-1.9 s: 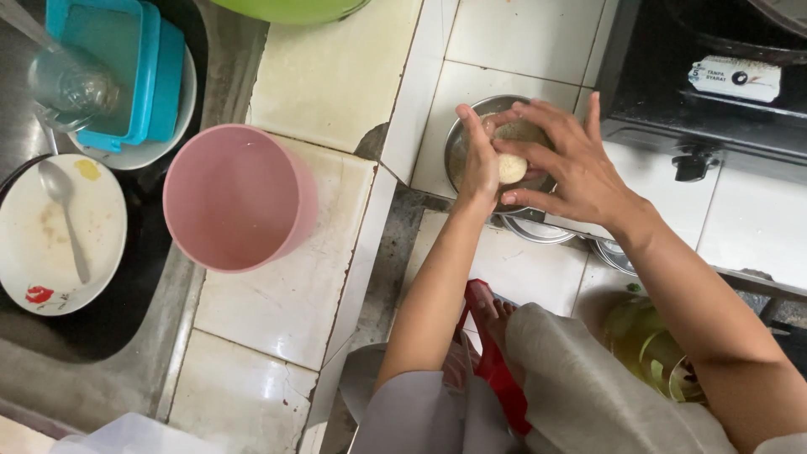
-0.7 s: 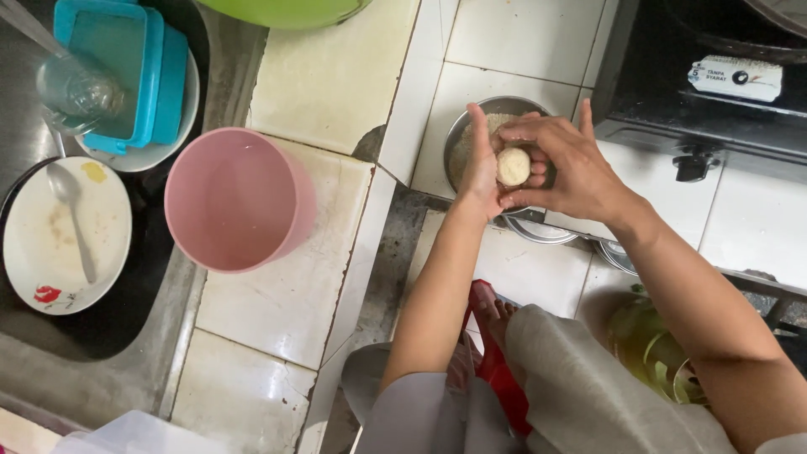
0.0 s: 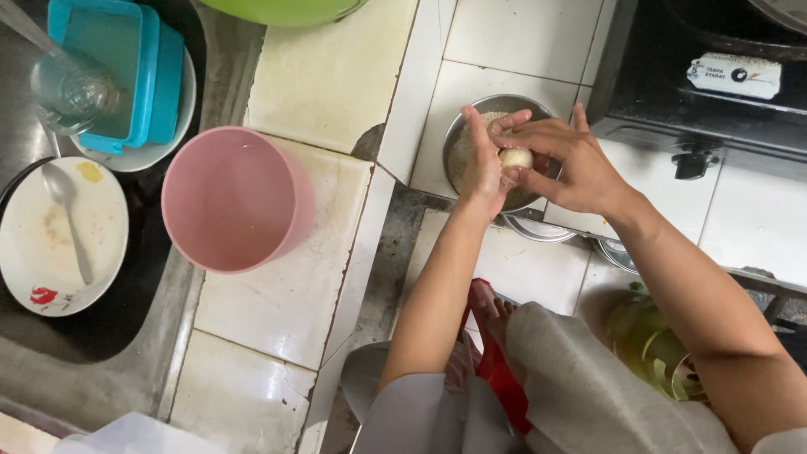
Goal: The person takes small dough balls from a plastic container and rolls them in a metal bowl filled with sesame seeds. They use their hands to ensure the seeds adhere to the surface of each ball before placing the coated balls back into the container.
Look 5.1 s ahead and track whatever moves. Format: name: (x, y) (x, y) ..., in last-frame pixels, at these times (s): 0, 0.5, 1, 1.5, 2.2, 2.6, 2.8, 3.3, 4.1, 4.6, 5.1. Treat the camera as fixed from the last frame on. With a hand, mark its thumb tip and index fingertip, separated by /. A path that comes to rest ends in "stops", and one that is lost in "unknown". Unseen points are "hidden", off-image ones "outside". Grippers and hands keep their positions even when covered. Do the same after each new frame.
sesame-coated dough ball: (516, 160) (509, 161) (506, 161) (506, 158) (506, 167) (506, 166) (504, 165) (504, 168) (498, 168) (501, 171) (506, 159)
left hand: (462, 106)/(531, 113) (455, 102)/(526, 112) (461, 103)/(526, 118) (442, 109)/(521, 107) (435, 114)/(479, 100) (438, 116)/(480, 103) (439, 116)/(480, 104) (437, 119)/(477, 105) (434, 122)/(473, 109) (442, 122)/(480, 109) (467, 108)/(523, 129)
right hand: (510, 177)/(506, 146) (504, 189)/(503, 140) (493, 199)/(504, 119) (493, 193)/(501, 125) (519, 186)/(507, 157) (521, 183)/(527, 143) (508, 183)/(521, 155) (506, 186)/(517, 156) (512, 191)/(505, 160) (512, 186)/(514, 159) (511, 187)/(490, 133)

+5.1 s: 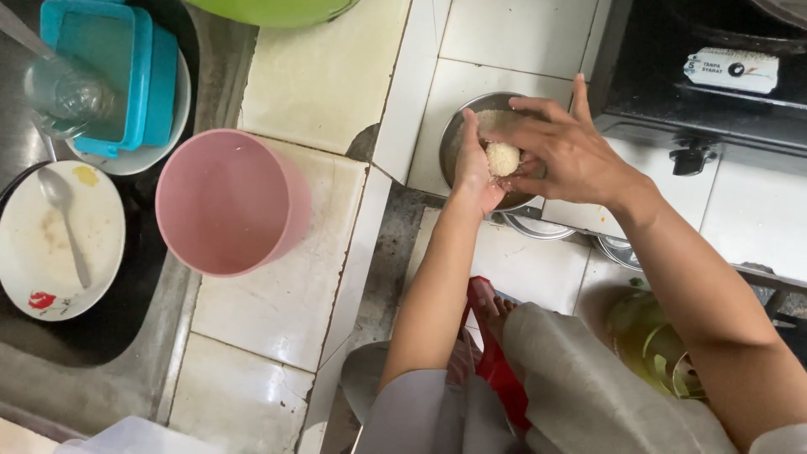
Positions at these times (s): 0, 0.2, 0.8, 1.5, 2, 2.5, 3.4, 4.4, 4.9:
left hand: (462, 107)/(518, 127) (459, 103)/(522, 120) (444, 104)/(506, 118) (438, 101)/(514, 100) (447, 102)/(523, 110) (456, 102)/(523, 121) (438, 109)/(512, 113) (470, 99)/(525, 104) (437, 106)/(516, 96)
right hand: (507, 186)/(485, 133) (504, 192)/(488, 132) (494, 191)/(490, 126) (497, 191)/(502, 122) (501, 184)/(501, 141) (500, 184)/(491, 129) (494, 204)/(494, 135) (496, 193)/(496, 123) (501, 202)/(510, 122)

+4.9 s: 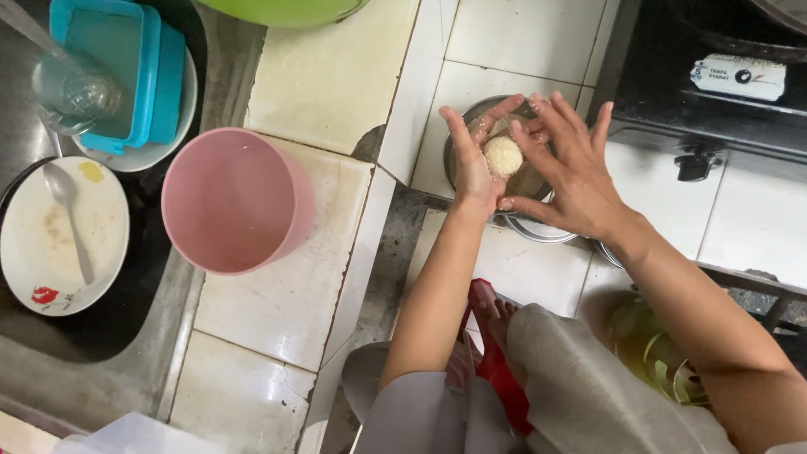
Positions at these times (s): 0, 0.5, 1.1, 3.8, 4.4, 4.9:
left hand: (442, 108)/(521, 98) (455, 100)/(535, 111) (458, 102)/(538, 118) (448, 121)/(515, 112) (396, 236)/(449, 221) (383, 287)/(430, 280)
right hand: (504, 204)/(515, 124) (503, 185)/(506, 133) (506, 190)/(502, 137) unknown

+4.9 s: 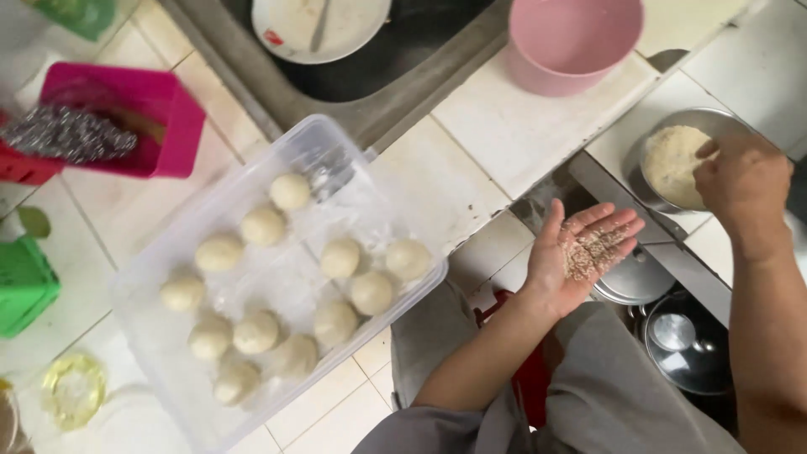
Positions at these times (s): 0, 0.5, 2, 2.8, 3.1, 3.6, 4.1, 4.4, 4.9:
plain pale dough ball: (256, 332) (256, 332) (265, 326) (272, 280) (313, 239) (499, 215) (634, 188) (655, 184) (660, 183)
left hand: (558, 197)/(612, 211) (541, 197)/(584, 203) outside/(155, 432) (167, 399)/(172, 338) (208, 354)/(214, 291) (469, 258)/(455, 173) (636, 187)/(610, 140) (632, 182)/(628, 151) (650, 188)/(638, 156)
right hand: (722, 165)/(705, 154) (531, 240)/(492, 160) (274, 354)/(256, 321) (275, 288)/(236, 257) (337, 275)/(279, 206) (509, 250)/(491, 168) (638, 220)/(647, 155) (667, 205)/(671, 148) (670, 204)/(670, 155)

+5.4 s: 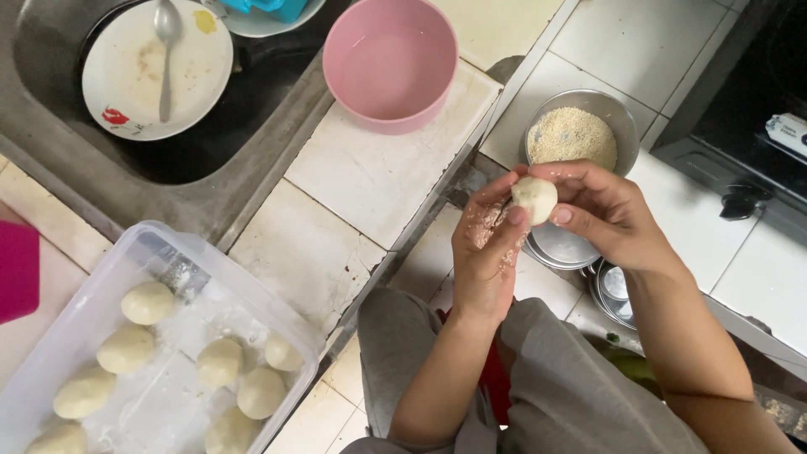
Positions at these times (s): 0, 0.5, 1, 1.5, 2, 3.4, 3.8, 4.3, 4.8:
plain pale dough ball: (533, 199) (541, 195) (544, 202) (539, 198) (539, 218) (557, 223) (552, 225) (547, 211) (537, 207)
left hand: (523, 210)/(512, 175) (450, 197)/(503, 167) (450, 175)/(509, 146) (452, 161)/(529, 135) (513, 150)/(551, 133) (514, 150)/(585, 139) (504, 156)/(569, 142) (522, 149)/(558, 133) (507, 168)/(530, 136)
right hand: (553, 214)/(536, 172) (567, 209)/(542, 164) (554, 233)/(548, 176) (550, 225)/(536, 176) (548, 255)/(528, 196) (567, 251)/(539, 201) (550, 255)/(527, 207) (555, 239)/(535, 182) (548, 204)/(525, 172)

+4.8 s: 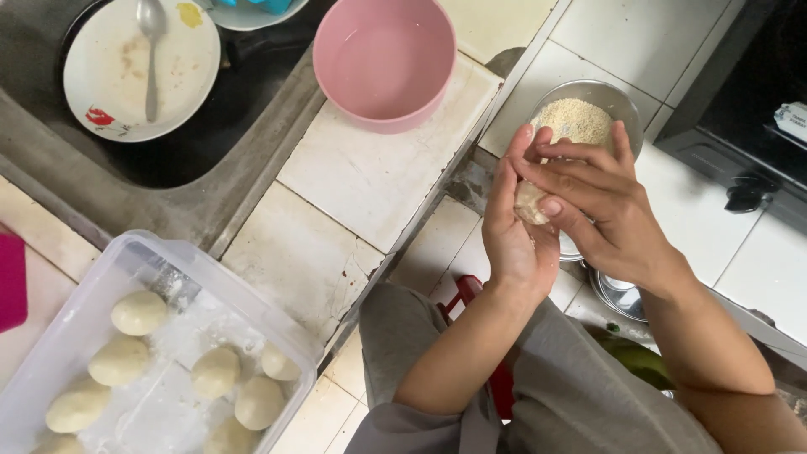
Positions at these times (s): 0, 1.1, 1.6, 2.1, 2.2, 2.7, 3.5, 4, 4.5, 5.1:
plain pale dough ball: (533, 202) (537, 195) (560, 183) (563, 194) (564, 198) (547, 209) (562, 192) (589, 151) (592, 149) (601, 145)
left hand: (503, 162)/(525, 128) (507, 187)/(528, 133) (503, 185)/(529, 125) (539, 178)/(557, 125) (544, 182)/(552, 123) (552, 203)/(534, 130) (543, 172)/(551, 111) (541, 82)/(620, 84) (531, 88)/(622, 97) (544, 82)/(633, 95)
right hand: (544, 199)/(521, 165) (545, 217)/(524, 190) (550, 212)/(588, 136) (551, 218)/(573, 146) (553, 226)/(570, 153) (562, 253)/(547, 169) (558, 250)/(570, 138) (589, 173)/(598, 131) (585, 168)/(594, 130) (583, 166)/(601, 127)

